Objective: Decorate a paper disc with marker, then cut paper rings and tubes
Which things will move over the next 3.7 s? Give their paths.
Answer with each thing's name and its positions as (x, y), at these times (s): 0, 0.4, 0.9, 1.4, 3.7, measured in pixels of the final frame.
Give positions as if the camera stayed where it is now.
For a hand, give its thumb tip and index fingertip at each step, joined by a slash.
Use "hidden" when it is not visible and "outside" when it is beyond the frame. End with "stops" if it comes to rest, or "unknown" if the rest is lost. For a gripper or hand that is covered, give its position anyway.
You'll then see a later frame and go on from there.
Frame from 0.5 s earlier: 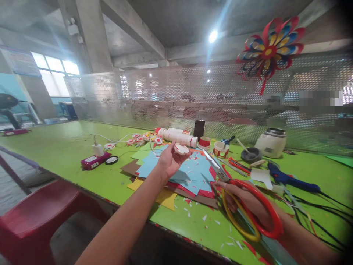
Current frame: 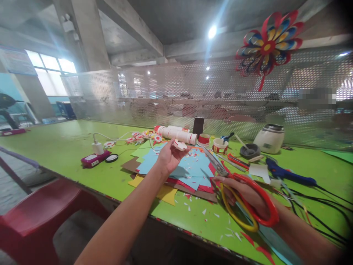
small white paper disc with red mark: (180, 146) (185, 145) (190, 141) (187, 142) (191, 145)
large scissors with red and yellow handles: (233, 187) (232, 185) (230, 182) (223, 185) (226, 187)
left hand: (175, 138)/(179, 142) (182, 138)/(183, 140) (196, 149)/(191, 135) (193, 149)/(188, 135) (195, 152)/(193, 137)
right hand: (219, 177)/(230, 197) (219, 178)/(230, 198) (222, 183)/(217, 180) (217, 187)/(213, 176) (224, 188)/(213, 178)

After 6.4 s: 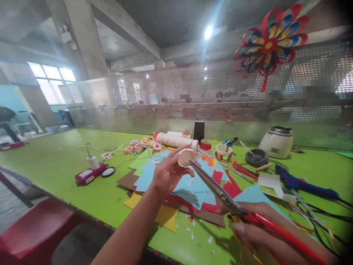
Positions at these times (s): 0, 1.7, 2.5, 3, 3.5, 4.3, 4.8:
small white paper disc with red mark: (186, 158) (150, 151) hidden hidden (123, 173) stops
large scissors with red and yellow handles: (242, 213) hidden (238, 199) (238, 199) (234, 197) (266, 159) (236, 191)
left hand: (180, 155)/(190, 147) (152, 152)/(151, 148) (142, 162)/(140, 157) (134, 161)/(133, 157) (132, 160)/(130, 156) (201, 179)/(198, 183) (197, 181)/(198, 184)

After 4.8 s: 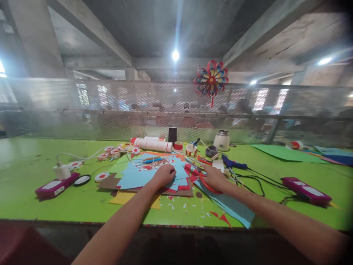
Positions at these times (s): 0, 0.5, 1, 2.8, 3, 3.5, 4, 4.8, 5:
red and white paper cup: hidden hidden hidden (160, 140) (160, 141) (158, 137) (160, 136) (180, 141) (178, 153)
right hand: (199, 175)/(200, 167) (198, 176)/(198, 172) (193, 160)/(194, 157) (157, 139)/(158, 137) (157, 139)/(158, 138) (160, 137)/(161, 135) (163, 134)/(164, 132) (185, 136)/(182, 141) (186, 150)/(182, 152)

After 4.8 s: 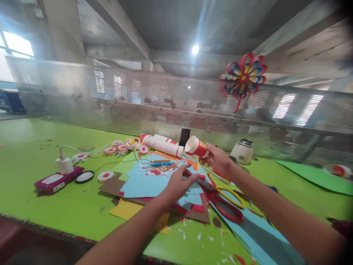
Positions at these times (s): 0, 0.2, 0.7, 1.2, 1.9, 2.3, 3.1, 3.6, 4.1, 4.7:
large scissors with red and yellow handles: (218, 196) (218, 196) (209, 190) (207, 186) (208, 187) (214, 178) (216, 184) (213, 187) (217, 183) (216, 186)
red and white paper cup: (197, 148) (196, 165) (193, 164) (190, 168) (190, 167) (188, 168) (185, 163) (185, 162) (182, 165) (181, 163)
left hand: (198, 175)/(194, 166) (206, 174)/(201, 164) (201, 168)/(196, 163) (196, 171)/(192, 163) (194, 177)/(188, 159) (190, 170)/(186, 157) (185, 175)/(180, 148) (183, 167)/(176, 149) stops
right hand: (205, 142)/(199, 148) (208, 163)/(200, 163) (211, 193)/(211, 191) (209, 195)/(213, 187) (221, 203)/(211, 187) (219, 190)/(214, 179) (217, 200)/(210, 187) (216, 202)/(208, 187) (220, 200)/(209, 190) (220, 204)/(209, 198)

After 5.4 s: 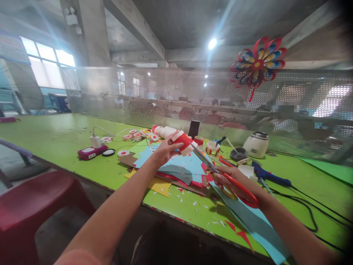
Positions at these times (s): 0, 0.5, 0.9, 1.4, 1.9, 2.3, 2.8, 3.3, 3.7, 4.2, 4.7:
red and white paper cup: (183, 143) (183, 143) (183, 143) (184, 144) (184, 145) (184, 145) (186, 146) (189, 148) stops
left hand: (183, 145)/(181, 131) (183, 145)/(181, 132) (183, 146)/(181, 132) (184, 146)/(183, 134) (184, 146)/(185, 138) (184, 146)/(185, 140) (185, 147)/(186, 138) (189, 149)/(189, 140) (189, 149)/(189, 141) stops

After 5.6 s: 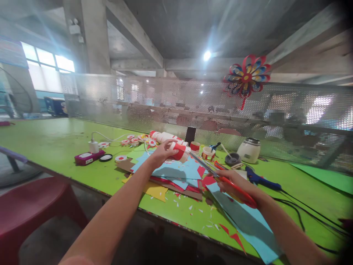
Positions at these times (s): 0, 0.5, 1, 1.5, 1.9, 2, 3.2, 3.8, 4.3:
large scissors with red and yellow handles: (220, 177) (213, 180) (213, 178) (212, 176) (210, 177) (210, 177) (219, 182) (218, 182) (213, 181)
red and white paper cup: (180, 152) (179, 149) (183, 151) (186, 154) (186, 152) (185, 152) (190, 148) stops
left hand: (179, 152)/(178, 143) (180, 151)/(176, 144) (186, 155)/(180, 143) (187, 160)/(185, 148) (189, 160)/(184, 146) (189, 160)/(184, 146) (187, 153)/(186, 142) stops
right hand: (218, 185)/(207, 177) (210, 184)/(201, 178) (211, 180)/(205, 169) (216, 177)/(207, 167) (212, 178)/(206, 167) (211, 178)/(205, 167) (216, 186)/(216, 195) (216, 189)/(213, 194) (209, 179)/(203, 171)

